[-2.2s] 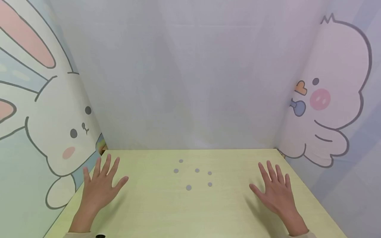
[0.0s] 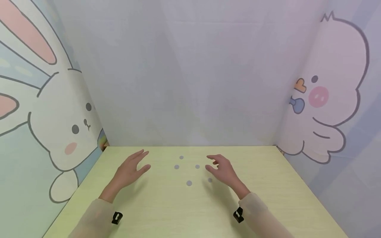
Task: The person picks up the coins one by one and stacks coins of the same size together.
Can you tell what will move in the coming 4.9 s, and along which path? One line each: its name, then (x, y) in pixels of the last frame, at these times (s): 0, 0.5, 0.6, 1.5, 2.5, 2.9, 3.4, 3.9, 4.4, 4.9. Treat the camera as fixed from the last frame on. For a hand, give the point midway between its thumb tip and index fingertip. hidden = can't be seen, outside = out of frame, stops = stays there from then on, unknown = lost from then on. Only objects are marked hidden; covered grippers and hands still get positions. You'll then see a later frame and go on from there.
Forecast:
large silver coin: (177, 167) (177, 167) (177, 167) (177, 167) (176, 166) (176, 168) (175, 170) (173, 173) (171, 175) (169, 179)
left hand: (146, 161) (157, 160) (159, 161) (168, 166) (173, 169) (173, 170) (173, 171) (171, 174) (169, 177) (166, 181)
right hand: (207, 163) (192, 166) (190, 166) (181, 169) (178, 170) (177, 171) (176, 172) (174, 174) (171, 177) (168, 181)

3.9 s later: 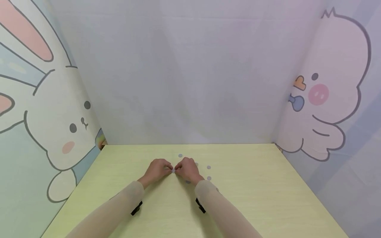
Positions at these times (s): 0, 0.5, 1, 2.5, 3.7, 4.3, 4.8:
large silver coin: (173, 171) (171, 174) (168, 178) (159, 188) (155, 194) stops
left hand: (171, 173) (169, 176) (166, 179) (156, 189) (152, 197) stops
right hand: (174, 173) (171, 176) (168, 179) (159, 190) (155, 197) stops

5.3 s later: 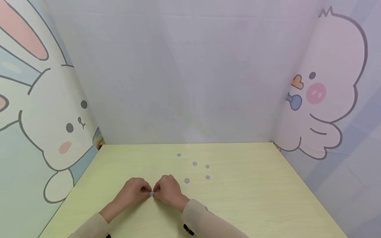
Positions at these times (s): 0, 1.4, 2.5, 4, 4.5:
right hand: (153, 196) (185, 177) (188, 183) stops

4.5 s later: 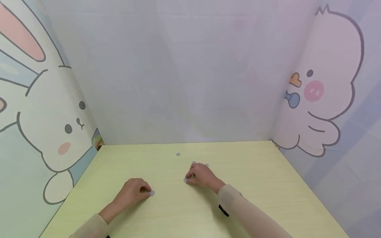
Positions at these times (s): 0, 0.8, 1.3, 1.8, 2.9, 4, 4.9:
large silver coin: (186, 180) (179, 183) (168, 188) (157, 192) (153, 192) stops
right hand: (185, 183) (179, 185) (167, 191) (157, 195) (151, 195) stops

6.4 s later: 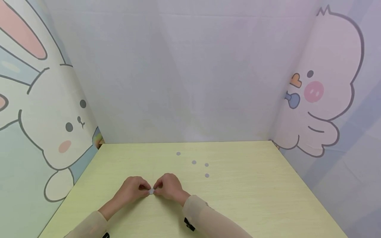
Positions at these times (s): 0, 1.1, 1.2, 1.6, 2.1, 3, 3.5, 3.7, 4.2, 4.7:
right hand: (152, 194) (152, 194) (152, 194) (160, 181) (174, 164) (178, 157) (180, 157) (179, 157) (178, 157) (178, 160)

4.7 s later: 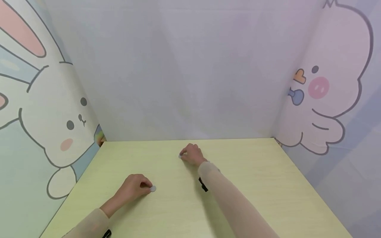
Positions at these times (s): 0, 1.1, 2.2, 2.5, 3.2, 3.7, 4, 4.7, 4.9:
small silver coin: (180, 157) (182, 164) (182, 175) (183, 177) (183, 185) (182, 188) stops
right hand: (179, 158) (180, 166) (181, 177) (182, 180) (182, 188) (181, 191) stops

